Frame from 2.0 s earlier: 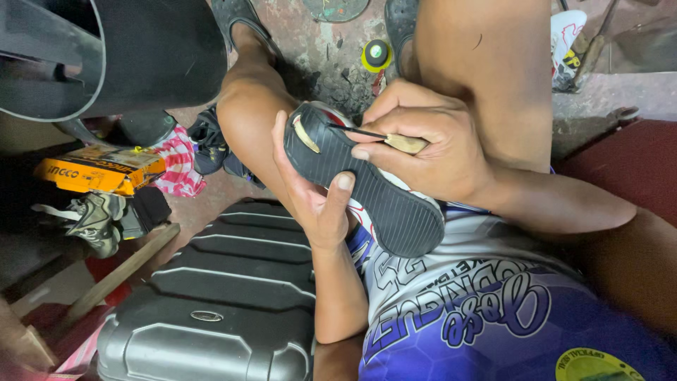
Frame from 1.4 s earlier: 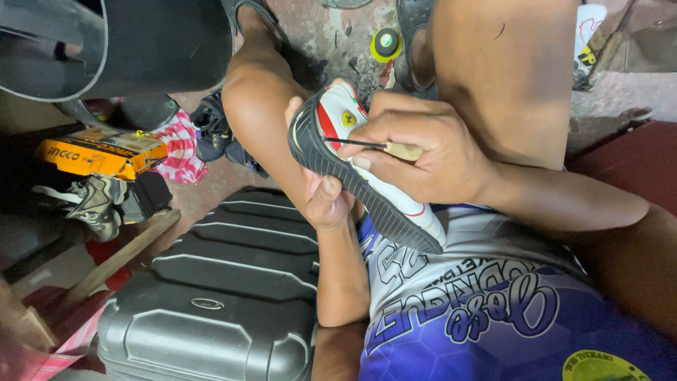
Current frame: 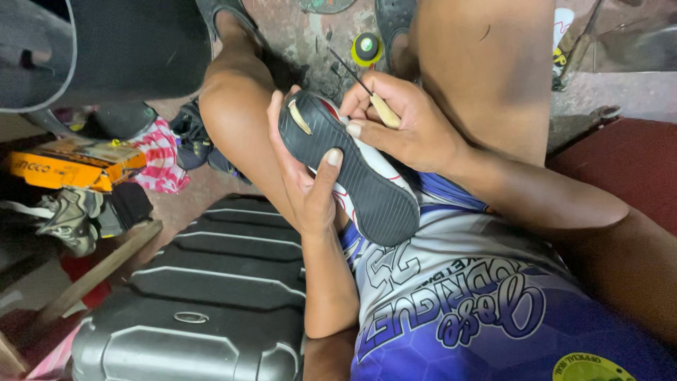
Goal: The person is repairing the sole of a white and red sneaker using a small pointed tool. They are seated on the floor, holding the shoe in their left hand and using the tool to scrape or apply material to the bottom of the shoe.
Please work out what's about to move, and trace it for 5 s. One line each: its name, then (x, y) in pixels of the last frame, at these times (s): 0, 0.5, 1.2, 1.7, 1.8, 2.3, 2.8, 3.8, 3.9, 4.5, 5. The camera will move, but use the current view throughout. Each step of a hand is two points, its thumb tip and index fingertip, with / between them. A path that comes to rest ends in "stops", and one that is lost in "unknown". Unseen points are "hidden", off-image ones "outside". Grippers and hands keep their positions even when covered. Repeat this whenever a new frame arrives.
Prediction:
white and red sneaker with black sole: (349, 169) (349, 162) (322, 166) (337, 149) (336, 146) (335, 159) (278, 218) (290, 199) (292, 200) (286, 229) (300, 209)
white and red sneaker with black sole: (562, 26) (562, 26) (562, 26) (557, 60) (546, 63) (600, 10) outside (318, 243) (317, 219) (341, 271) (317, 289)
pointed tool with wooden handle: (372, 97) (390, 118) (486, 59) (467, 54) (467, 54) hidden hidden hidden hidden hidden hidden
left hand: (341, 154)/(279, 102) (288, 145)/(287, 92) (275, 139)/(257, 86) (301, 119)/(274, 66) (300, 119)/(270, 67) (299, 144)/(264, 73) (213, 234)/(162, 107) (238, 183)/(206, 126) (243, 187)/(209, 128) (255, 222)/(213, 154) (230, 204)/(238, 142)
right hand: (349, 127)/(348, 115) (371, 130)/(351, 116) (488, 50)/(481, 50) (493, 100)/(521, 89) (490, 112)/(519, 92) outside/(655, 17) outside (282, 143)/(262, 77) (290, 151)/(269, 64) (338, 102)/(297, 77) (337, 140)/(306, 99)

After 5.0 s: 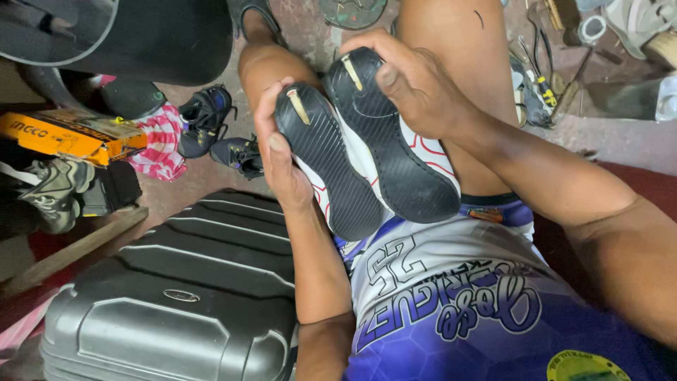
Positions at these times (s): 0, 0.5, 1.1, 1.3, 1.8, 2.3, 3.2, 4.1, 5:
white and red sneaker with black sole: (328, 161) (323, 157) (321, 162) (321, 161) (320, 160) (318, 160) (318, 153) (313, 158) (323, 162)
white and red sneaker with black sole: (391, 138) (388, 132) (382, 136) (382, 136) (383, 134) (380, 133) (378, 128) (376, 127) (392, 138)
left hand: (267, 138)/(278, 91) (256, 128)/(276, 88) (244, 136)/(275, 91) (243, 137)/(273, 92) (240, 136)/(271, 92) (240, 136)/(271, 92) (255, 131)/(272, 84) (255, 143)/(262, 87) (281, 148)/(267, 88)
right hand: (388, 72)/(351, 53) (401, 62)/(342, 50) (398, 69)/(338, 51) (399, 68)/(336, 51) (403, 70)/(338, 53) (396, 71)/(335, 53) (380, 52)/(342, 62) (389, 55)/(331, 48) (376, 40)/(332, 57)

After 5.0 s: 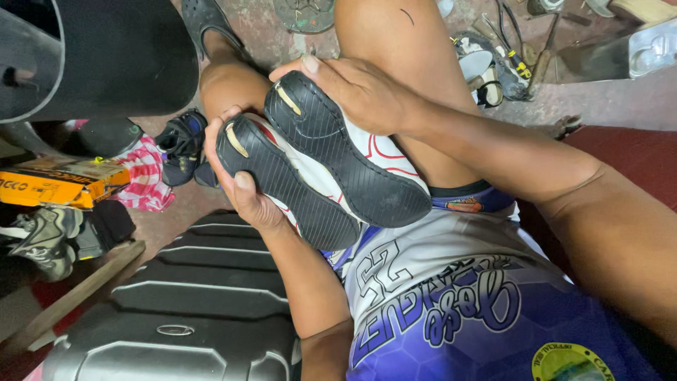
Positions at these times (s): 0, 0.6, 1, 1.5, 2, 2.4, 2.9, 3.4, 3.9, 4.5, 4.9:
white and red sneaker with black sole: (287, 182) (286, 198) (288, 194) (305, 179) (344, 159) (341, 139) (345, 100) (338, 95) (331, 114) (332, 122) (328, 120)
white and red sneaker with black sole: (346, 151) (547, 55) outside (505, 87) stops
left hand: (238, 178)/(218, 117) (205, 185)/(216, 140) (212, 159)/(224, 121) (224, 152)/(229, 108) (273, 131)/(275, 94) (305, 113)/(264, 83) (267, 106)/(273, 79) (283, 91)/(295, 65) (286, 90)/(283, 71) (245, 115)/(285, 77) (239, 111)/(283, 69)
right hand: (310, 58)/(275, 77) outside outside (477, 18)/(484, 20) (465, 65)/(445, 34) (354, 124)/(338, 60) (354, 137)/(352, 59) (355, 132)/(345, 77) (351, 146)/(340, 63) (344, 139)/(335, 77) (343, 154)/(341, 89)

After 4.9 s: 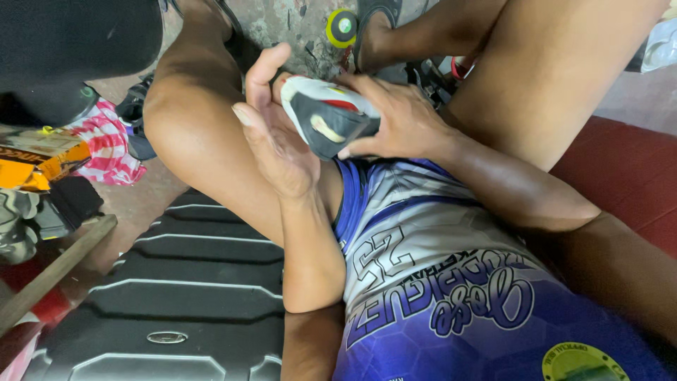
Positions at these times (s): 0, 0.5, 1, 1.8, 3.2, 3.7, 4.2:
white and red sneaker with black sole: (330, 116) (343, 131) (291, 156) (336, 131) (334, 84) (315, 72) (273, 53)
pointed tool with wooden handle: hidden hidden hidden hidden (464, 7) (427, 70) (395, 126)
left hand: (233, 108)/(282, 58) (297, 112)/(279, 51) (239, 113)/(194, 93) (235, 62)/(255, 49) (166, 221)/(209, 147) (313, 116)/(323, 77) (238, 90)/(258, 53)
right hand: (345, 151)/(344, 79) (350, 181)/(347, 110) outside (423, 16)/(438, 12) outside (400, 21)/(394, 4) (393, 132)/(383, 103)

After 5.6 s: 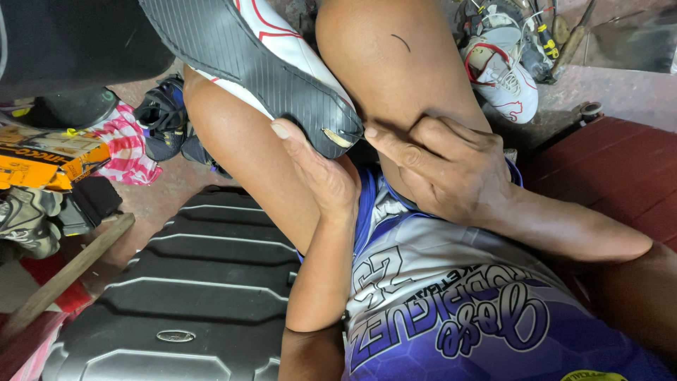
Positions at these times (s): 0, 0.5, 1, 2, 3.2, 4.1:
pointed tool with wooden handle: (365, 135) (364, 134) (363, 139) (362, 134) (359, 125) (353, 118)
left hand: (278, 139)/(289, 93) (279, 136)/(286, 90) (273, 132)/(284, 90) (274, 133)/(296, 91) (307, 137)/(297, 105) (323, 127)/(286, 119)
right hand: (401, 157)/(371, 132) (392, 157)/(373, 130) (401, 162)/(377, 135) (389, 165)/(374, 131) (384, 160)/(367, 122) (378, 144)/(353, 108)

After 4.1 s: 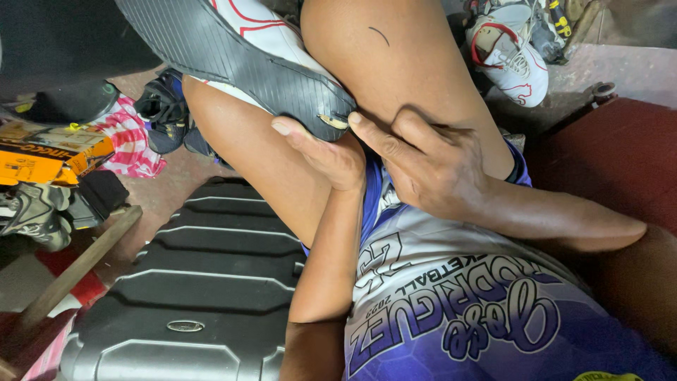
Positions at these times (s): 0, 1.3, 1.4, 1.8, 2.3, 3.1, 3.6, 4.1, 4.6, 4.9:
white and red sneaker with black sole: (241, 55) (257, 66) (257, 66) (250, 65) stops
pointed tool with wooden handle: (347, 119) (362, 135) (361, 134) (356, 130) (353, 127) (350, 127) (352, 134) (357, 135) (343, 128) (348, 130)
left hand: (319, 124)/(281, 117) (286, 133)/(299, 88) (286, 133)/(296, 90) (291, 136)/(310, 95) (296, 137)/(314, 102) (305, 128)/(296, 96) (282, 136)/(294, 92) (288, 135)/(284, 99) (288, 138)/(282, 104) (283, 138)/(297, 92)
right hand: (374, 145)/(346, 109) (398, 160)/(371, 133) (394, 159)/(371, 133) (385, 166)/(367, 132) (390, 163)/(365, 129) (391, 156)/(361, 131) (396, 169)/(365, 140) (394, 165)/(367, 136) (381, 160)/(354, 129) (381, 139)/(352, 117)

